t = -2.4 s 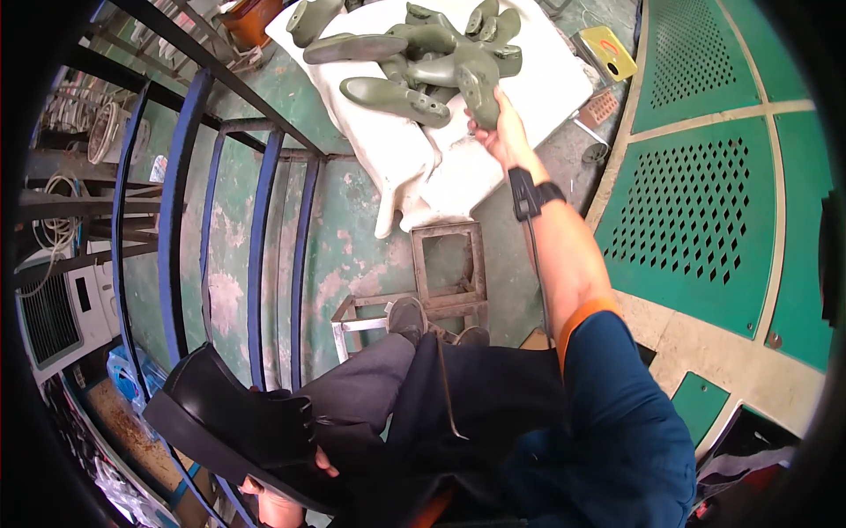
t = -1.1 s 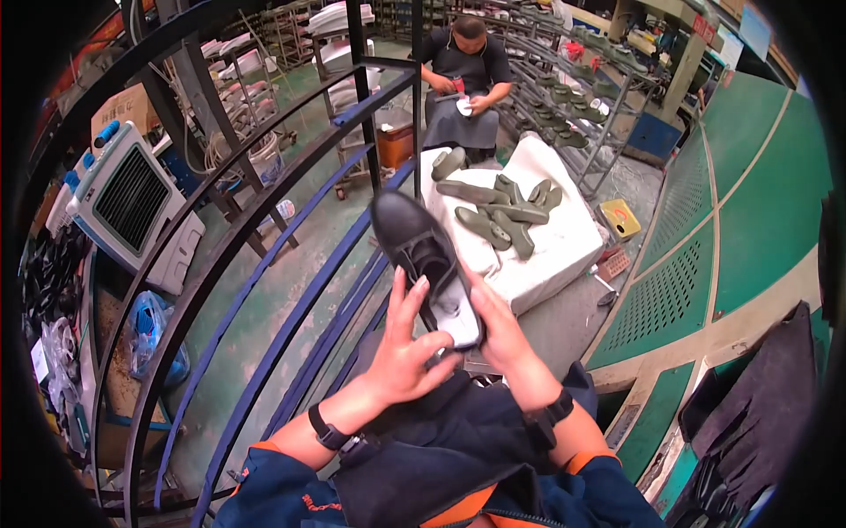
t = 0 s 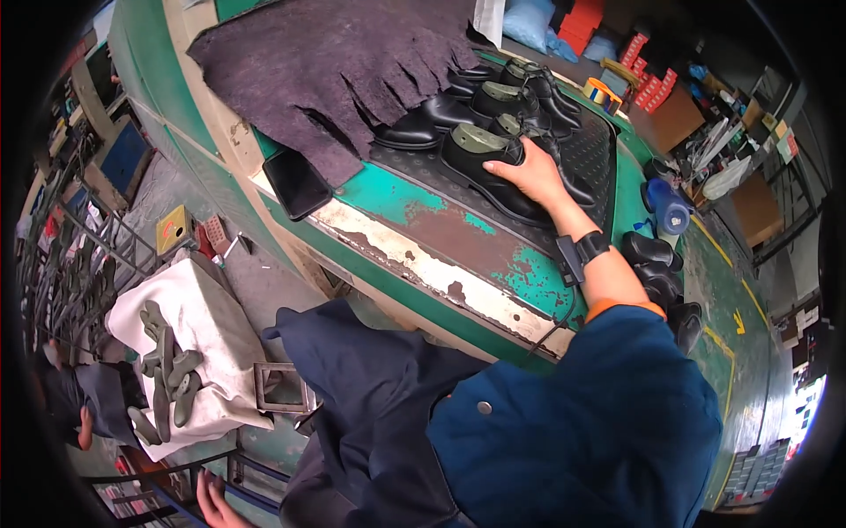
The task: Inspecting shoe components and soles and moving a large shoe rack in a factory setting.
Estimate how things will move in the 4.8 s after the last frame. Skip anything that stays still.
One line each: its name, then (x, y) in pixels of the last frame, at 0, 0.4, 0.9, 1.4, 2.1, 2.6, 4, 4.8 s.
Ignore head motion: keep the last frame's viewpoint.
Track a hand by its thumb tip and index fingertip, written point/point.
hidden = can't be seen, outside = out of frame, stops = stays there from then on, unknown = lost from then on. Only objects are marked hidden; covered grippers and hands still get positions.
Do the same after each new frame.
black leather shoe: (496, 178) (484, 156) (317, 451) (320, 461) (313, 454) (311, 472) (256, 517) (248, 506)
olive green shoe last: (478, 140) hidden hidden hidden hidden hidden (177, 379) (135, 474)
left hand: (209, 482)/(203, 470) (327, 422)/(271, 354) (313, 463)/(330, 431) (258, 445)/(261, 438) (280, 457)/(290, 442) (310, 476)/(309, 459) (287, 527)/(266, 510) (294, 518)/(231, 517)
right hand: (492, 166)/(507, 145) (457, 114)/(417, 114) (280, 373)/(281, 384) (277, 444)/(276, 449) (262, 416)/(264, 429) (260, 409)/(263, 431) (191, 335)/(198, 347) (253, 459)/(264, 472)

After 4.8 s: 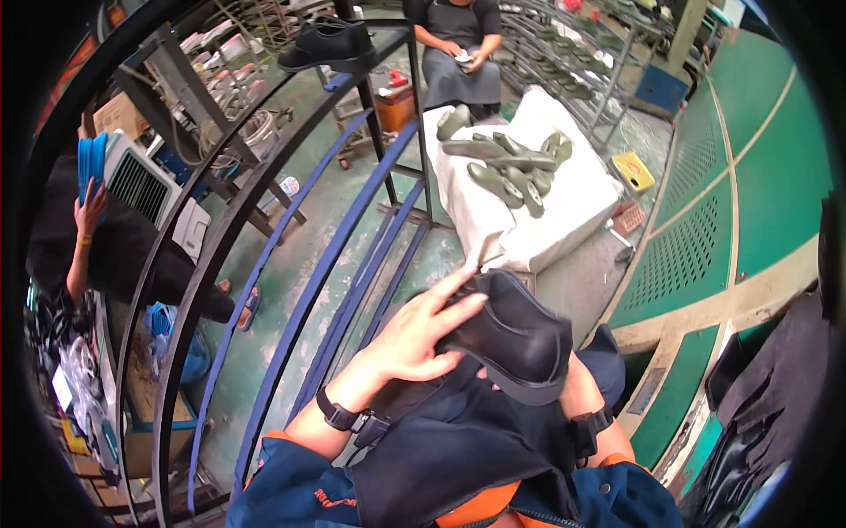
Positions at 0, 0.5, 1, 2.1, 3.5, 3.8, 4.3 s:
black leather shoe: (509, 337) (256, 98) hidden (242, 111) stops
black leather shoe: outside outside outside (631, 425) (470, 381) (475, 343) (447, 370)
left hand: (462, 362)/(483, 297) (324, 154)/(305, 139) (379, 188)/(370, 148) (570, 462)/(629, 374) (465, 289)/(483, 299) (446, 289)/(459, 306) (446, 337)/(486, 366)
right hand: (523, 323)/(494, 319) (466, 269)/(443, 254) (734, 441)/(751, 420) (728, 439)/(724, 370) (488, 309)/(480, 313) (527, 283)/(501, 290) (528, 296)/(498, 297)

